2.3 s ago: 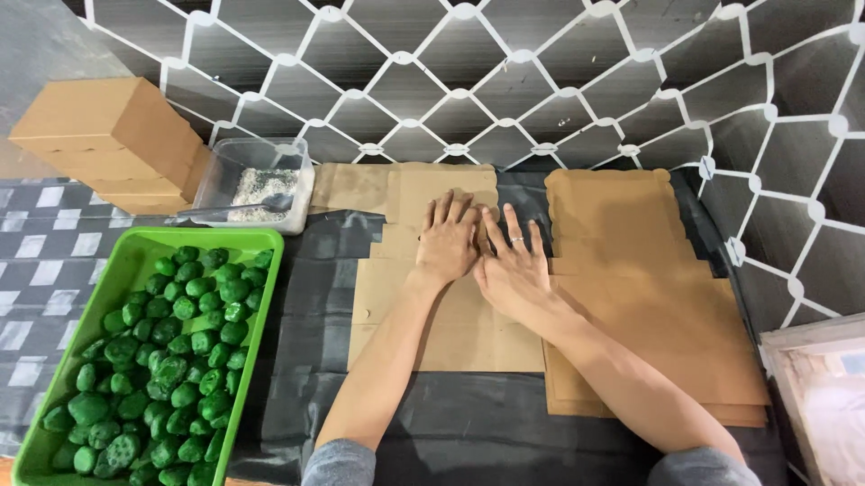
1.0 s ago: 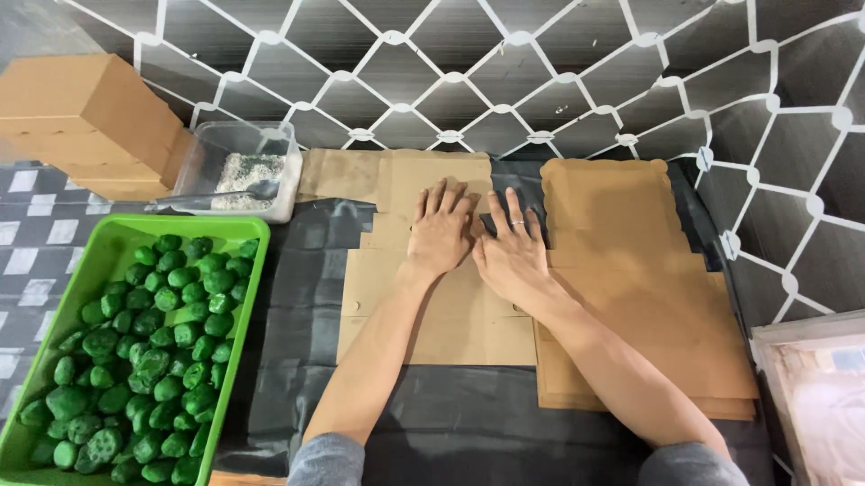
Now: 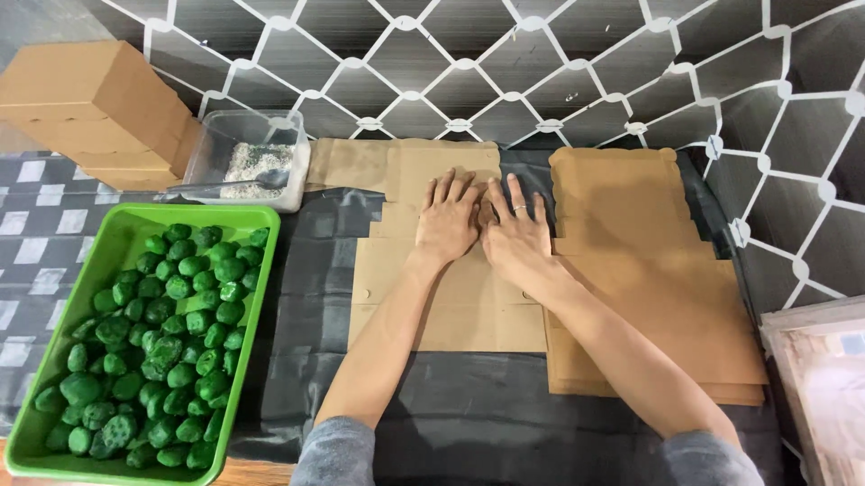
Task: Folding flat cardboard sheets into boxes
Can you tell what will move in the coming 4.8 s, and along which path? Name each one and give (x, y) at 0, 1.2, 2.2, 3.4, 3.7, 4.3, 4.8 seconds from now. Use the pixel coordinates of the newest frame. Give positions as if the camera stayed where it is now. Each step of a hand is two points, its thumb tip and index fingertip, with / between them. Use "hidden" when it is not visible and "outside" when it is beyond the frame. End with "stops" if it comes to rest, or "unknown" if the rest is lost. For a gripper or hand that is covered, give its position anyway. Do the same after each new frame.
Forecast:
left hand: (476, 209)/(484, 189) (477, 209)/(484, 190) (477, 209)/(486, 188) (389, 207)/(388, 185) (419, 225)/(424, 193) (412, 238)/(402, 204) (395, 203)/(401, 188)
right hand: (487, 233)/(496, 223) (486, 232)/(486, 208) (488, 230)/(489, 210) (474, 226)/(474, 218) (474, 225)/(474, 217) (473, 227)/(473, 218) (414, 228)/(422, 228)

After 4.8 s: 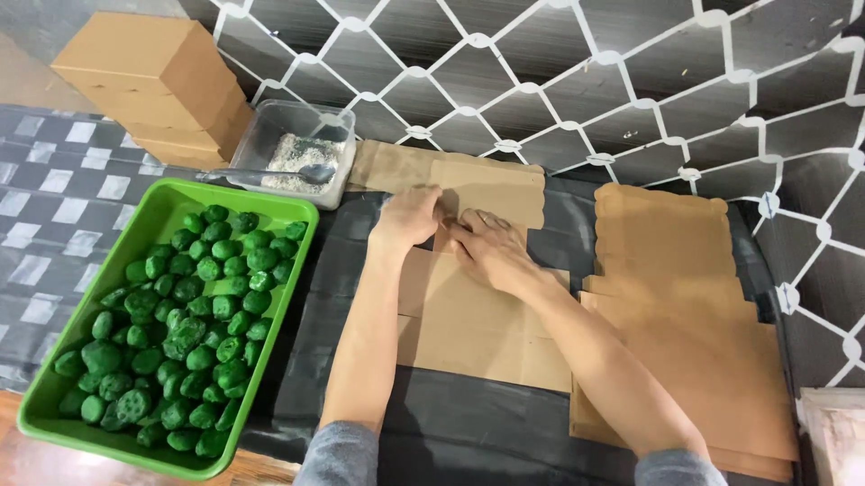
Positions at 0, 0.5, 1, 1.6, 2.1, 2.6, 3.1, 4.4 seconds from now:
left hand: (433, 215)/(441, 201) (441, 190)/(434, 184) stops
right hand: (453, 244)/(460, 245) (458, 254)/(452, 244) (455, 264)/(446, 253) (461, 268)/(445, 245) (457, 281)/(444, 269) (467, 273)/(445, 247) (463, 281)/(446, 261) (471, 283)/(446, 253)

